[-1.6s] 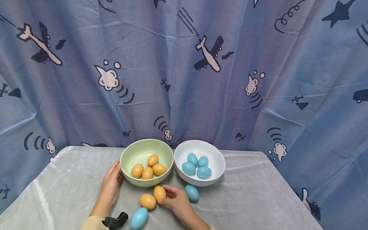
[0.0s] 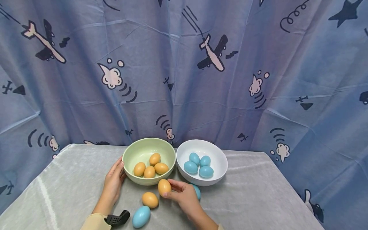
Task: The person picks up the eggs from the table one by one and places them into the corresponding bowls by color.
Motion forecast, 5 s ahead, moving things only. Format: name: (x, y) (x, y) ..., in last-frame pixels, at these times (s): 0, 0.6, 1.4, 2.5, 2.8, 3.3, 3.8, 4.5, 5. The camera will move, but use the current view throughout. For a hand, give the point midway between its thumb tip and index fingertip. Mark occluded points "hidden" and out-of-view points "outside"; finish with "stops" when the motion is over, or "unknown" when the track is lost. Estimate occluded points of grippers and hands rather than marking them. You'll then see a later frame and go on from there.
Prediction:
orange egg: (164, 188) (165, 187) (160, 166) (150, 149) (148, 149) (146, 154) (146, 157) (146, 160) (146, 162)
right hand: (172, 186) (172, 185) (167, 163) (156, 147) (154, 147) (153, 153) (152, 157) (152, 160) (152, 162)

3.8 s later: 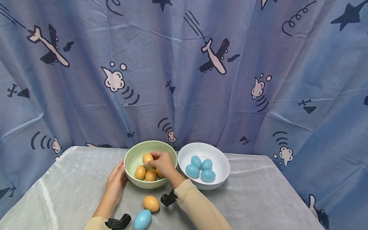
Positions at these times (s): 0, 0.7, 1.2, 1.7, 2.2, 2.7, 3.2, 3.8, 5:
right hand: (154, 159) (153, 163) (153, 164) (153, 165) (154, 163) (157, 166) (164, 182) (164, 191) (160, 199)

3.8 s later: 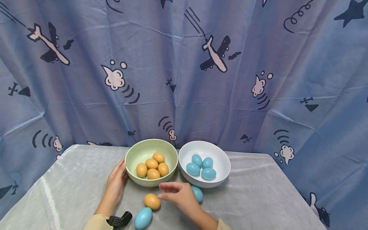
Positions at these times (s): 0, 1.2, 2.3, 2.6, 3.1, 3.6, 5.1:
orange egg: (152, 201) (152, 201) (152, 201) (152, 200) (151, 193) (151, 180) (145, 172)
right hand: (165, 189) (161, 197) (159, 199) (159, 198) (158, 190) (158, 177) (150, 170)

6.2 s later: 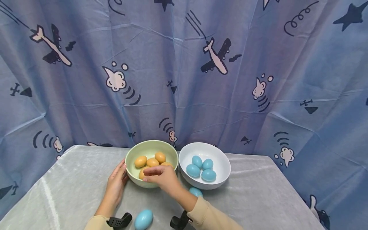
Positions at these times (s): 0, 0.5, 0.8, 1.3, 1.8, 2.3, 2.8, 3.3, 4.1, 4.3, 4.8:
blue egg: (144, 219) (144, 219) (144, 219) (144, 219) (144, 219) (144, 219) (144, 220) (144, 221) (143, 216) (147, 209) (166, 193)
right hand: (149, 175) (152, 192) (154, 198) (152, 210) (152, 213) (150, 215) (151, 217) (150, 218) (150, 212) (154, 207) (173, 190)

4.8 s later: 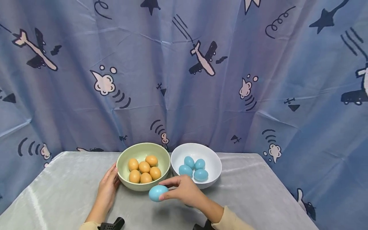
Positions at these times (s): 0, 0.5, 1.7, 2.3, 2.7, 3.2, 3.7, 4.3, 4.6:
blue egg: (158, 193) (182, 168) (187, 171) (189, 174) (189, 174) (189, 175) (191, 177) stops
right hand: (165, 190) (189, 166) (195, 170) (193, 173) (193, 174) (194, 175) (196, 170) (199, 186) (201, 193)

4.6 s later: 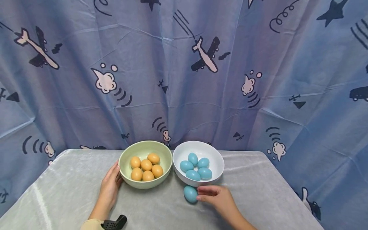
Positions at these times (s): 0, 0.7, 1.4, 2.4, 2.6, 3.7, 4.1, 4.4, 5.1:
blue egg: (191, 194) (191, 194) (190, 194) (185, 198) (183, 197) (192, 166) (188, 165) (186, 166) (184, 167)
right hand: (203, 192) (201, 197) (199, 195) (193, 197) (191, 195) (199, 165) (195, 164) (193, 166) (191, 167)

